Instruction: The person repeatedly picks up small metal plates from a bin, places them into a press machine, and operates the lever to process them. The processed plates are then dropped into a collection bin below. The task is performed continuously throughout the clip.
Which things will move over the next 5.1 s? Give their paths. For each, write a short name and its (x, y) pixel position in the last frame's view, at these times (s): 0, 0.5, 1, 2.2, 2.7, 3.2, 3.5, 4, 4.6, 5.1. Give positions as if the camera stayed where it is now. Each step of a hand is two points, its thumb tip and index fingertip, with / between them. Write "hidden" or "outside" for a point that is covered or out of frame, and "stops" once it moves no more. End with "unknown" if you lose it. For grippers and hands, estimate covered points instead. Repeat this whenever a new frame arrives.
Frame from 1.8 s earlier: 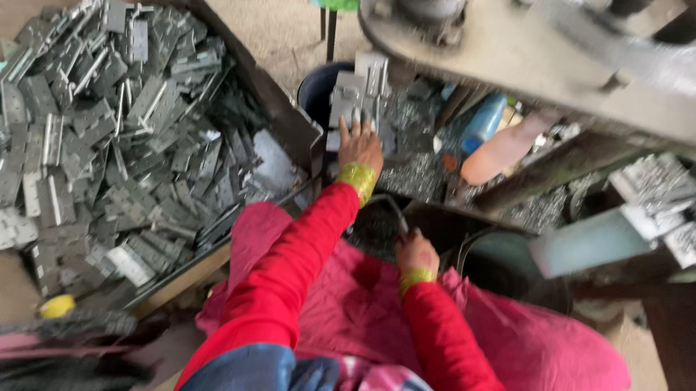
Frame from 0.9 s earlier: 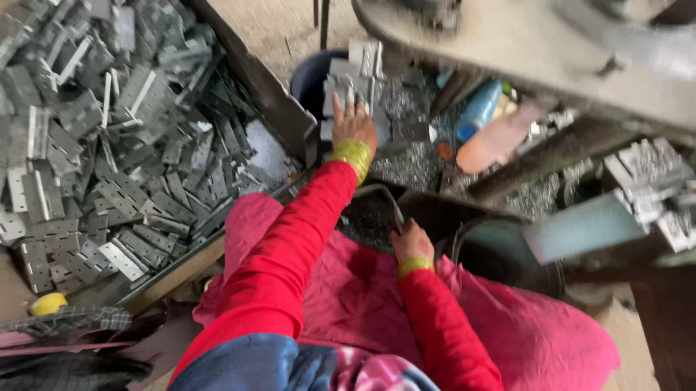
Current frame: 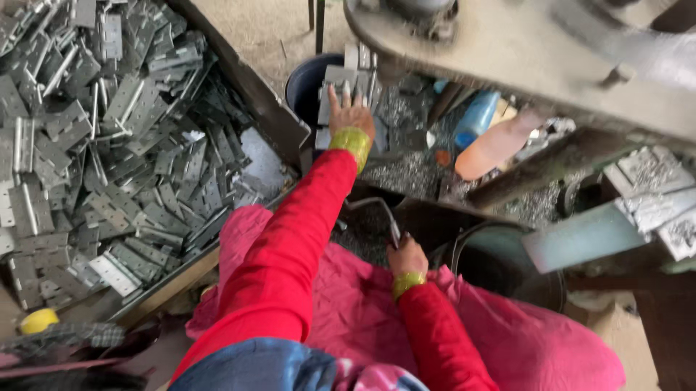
bent metal press lever: (387, 211) (390, 198) (388, 200) (388, 208) (389, 206) (389, 205) (389, 210) (390, 190) stops
steel hinge plate: (364, 89) (368, 151) (374, 134) (363, 125) (365, 111) (363, 97) (366, 88) stops
left hand: (368, 120)/(365, 111) (361, 170)/(364, 153) (375, 142)/(365, 121) (372, 139)/(358, 117) (364, 134)/(360, 127) (359, 130)/(357, 115) (371, 109)/(362, 89) (309, 178)/(319, 166) (232, 197)/(224, 181) (193, 169)/(190, 168)
right hand: (389, 242)/(401, 237) (393, 210)/(412, 198) (392, 212)/(406, 203) (386, 235)/(399, 231) (386, 234)/(400, 231) (386, 236)/(402, 232) (390, 238)/(403, 235) (399, 221)/(416, 214) (400, 230)/(417, 220) (392, 229)/(410, 226)

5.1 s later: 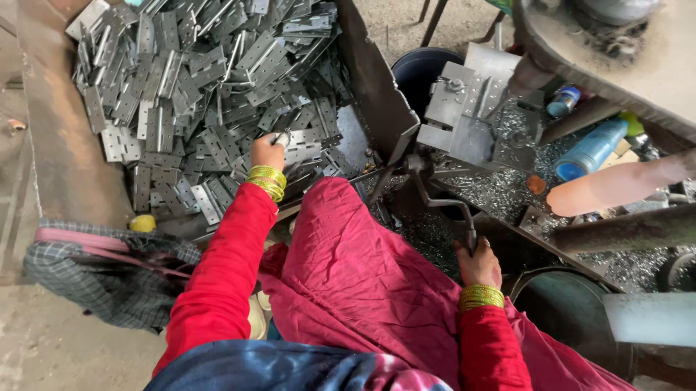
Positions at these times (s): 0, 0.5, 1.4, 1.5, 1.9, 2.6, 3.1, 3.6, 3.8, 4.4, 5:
steel hinge plate: (298, 144) (407, 102) (415, 100) (413, 108) (463, 139) (472, 113) (471, 116) (475, 106) (474, 101) (465, 121) (475, 127)
left hand: (289, 131)/(286, 130) (391, 116)/(402, 93) (404, 137)/(417, 128) (404, 142)/(421, 128) (452, 168)/(451, 161) (466, 134)/(461, 118) (458, 147)/(454, 140) (461, 136)/(457, 128) (461, 130)/(466, 110) (463, 143)/(454, 131) (481, 150)/(475, 148)
right hand: (455, 242)/(474, 245) (452, 240)/(468, 243) (451, 239)/(465, 240) (450, 239)/(465, 240) (450, 237)/(474, 231) (464, 232)/(478, 234) (455, 238)/(470, 241) (450, 246)/(464, 246) (454, 245)/(472, 244) (460, 232)/(485, 218) (464, 226)/(480, 216)

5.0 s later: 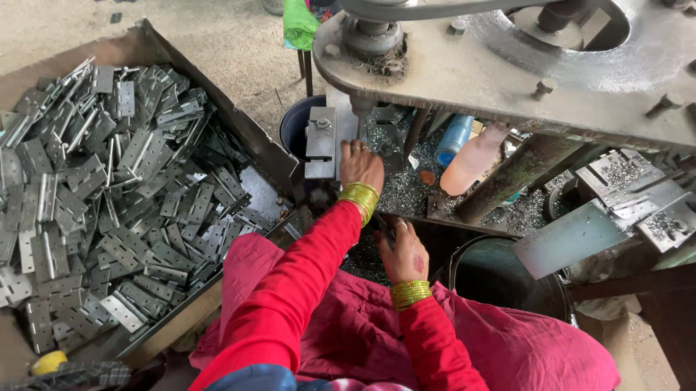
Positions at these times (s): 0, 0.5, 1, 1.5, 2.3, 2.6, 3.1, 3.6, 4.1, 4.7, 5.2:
bent metal press lever: (381, 222) (378, 216) (383, 224) (384, 222) (381, 225) (378, 229) (380, 227) (380, 230) (381, 228) (382, 227) (367, 203)
steel hinge plate: (359, 150) (349, 153) (350, 153) (349, 150) (349, 144) (347, 137) (347, 135) (347, 130) (347, 126) (346, 125) (341, 119)
left hand: (371, 166)/(367, 166) (357, 170)/(347, 167) (360, 174)/(347, 163) (360, 171)/(344, 155) (361, 162)/(347, 156) (349, 171)/(344, 155) (348, 166)/(347, 160) (348, 167)/(346, 151) (350, 155)/(346, 144) (351, 155)/(350, 141) (221, 236)/(210, 229)
right hand: (378, 234)/(389, 220) (375, 237)/(397, 217) (387, 249)/(402, 247) (386, 245)/(402, 246) (383, 252)/(399, 247) (381, 261)/(393, 257) (384, 259)/(397, 256) (382, 260)/(396, 253) (383, 257)/(398, 254) (390, 260)/(402, 258) (392, 218)/(397, 215)

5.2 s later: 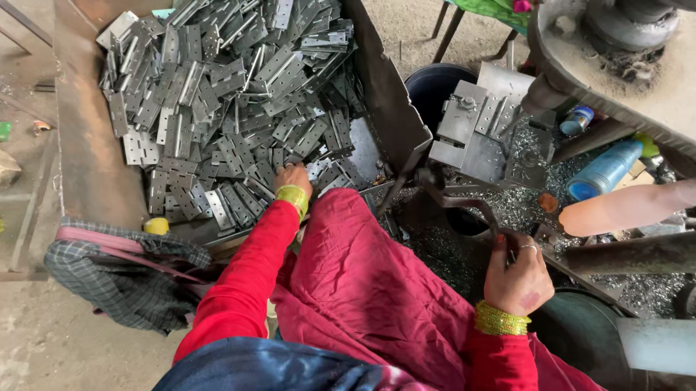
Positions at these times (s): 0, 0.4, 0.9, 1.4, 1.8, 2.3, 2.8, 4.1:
bent metal press lever: (478, 206) (481, 211) (482, 218) (476, 227) (464, 234) (465, 236) (466, 231) (481, 229)
steel hinge plate: hidden (295, 180) (449, 156) (482, 152) (485, 143) (486, 133) (491, 120) (492, 151)
left hand: (312, 174)/(304, 163) (308, 185)/(305, 177) (431, 159)/(435, 149) (470, 177)/(460, 172) (476, 165)/(463, 149) (473, 161)/(471, 149) (473, 151)/(474, 135) (486, 167)/(480, 160)
right hand: (501, 234)/(508, 233) (498, 242)/(504, 242) (485, 242)/(492, 242) (460, 248)/(496, 235) (454, 269)/(471, 267) (458, 269)/(473, 270) (462, 265)/(474, 267) (481, 242)/(504, 234)

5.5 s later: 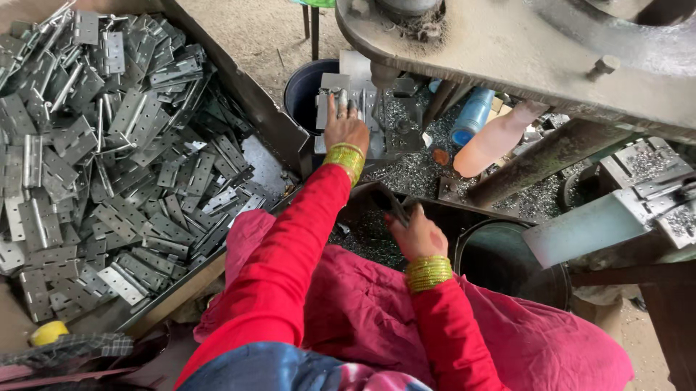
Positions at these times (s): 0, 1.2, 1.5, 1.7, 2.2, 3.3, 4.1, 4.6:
bent metal press lever: (391, 202) (382, 186) (382, 190) (383, 190) (383, 192) (388, 198) stops
steel hinge plate: (362, 106) (353, 86) stops
steel hinge plate: hidden hidden hidden hidden (216, 173) (364, 137) (365, 126) (362, 118)
left hand: (357, 134)/(354, 135) (254, 195)/(254, 187) (266, 206)/(262, 171) (266, 195)/(247, 169) (251, 184)/(228, 173) (370, 165)/(373, 152) (369, 145)/(359, 138) (364, 145)/(356, 138)
right hand: (391, 225)/(409, 222) (411, 200)/(423, 195) (409, 208)/(417, 203) (408, 209)/(417, 202) (403, 213)/(411, 206) (398, 211)/(407, 206) (391, 230)/(407, 226) (393, 229)/(408, 222)

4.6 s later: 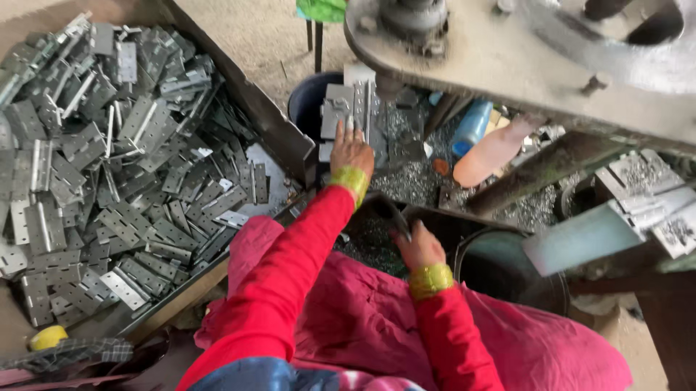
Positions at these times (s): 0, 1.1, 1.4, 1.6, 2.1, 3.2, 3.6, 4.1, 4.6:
steel hinge plate: (364, 128) (366, 114) (366, 113) (363, 114) (363, 111) (367, 164) (369, 140) stops
left hand: (366, 154)/(358, 147) (363, 143)/(358, 134) (362, 139)/(356, 129) (365, 133)/(359, 123) (362, 140)/(359, 126) (362, 171)/(364, 160) (376, 153)/(369, 145) (372, 154)/(359, 146) (363, 162)/(361, 154)
right hand: (394, 238)/(408, 231) (389, 247)/(403, 243) (393, 233)/(408, 232) (387, 245)/(402, 241) (385, 244)/(399, 242) (388, 228)/(406, 215) (386, 235)/(407, 217) (383, 229)/(410, 209) (396, 239)/(411, 233)

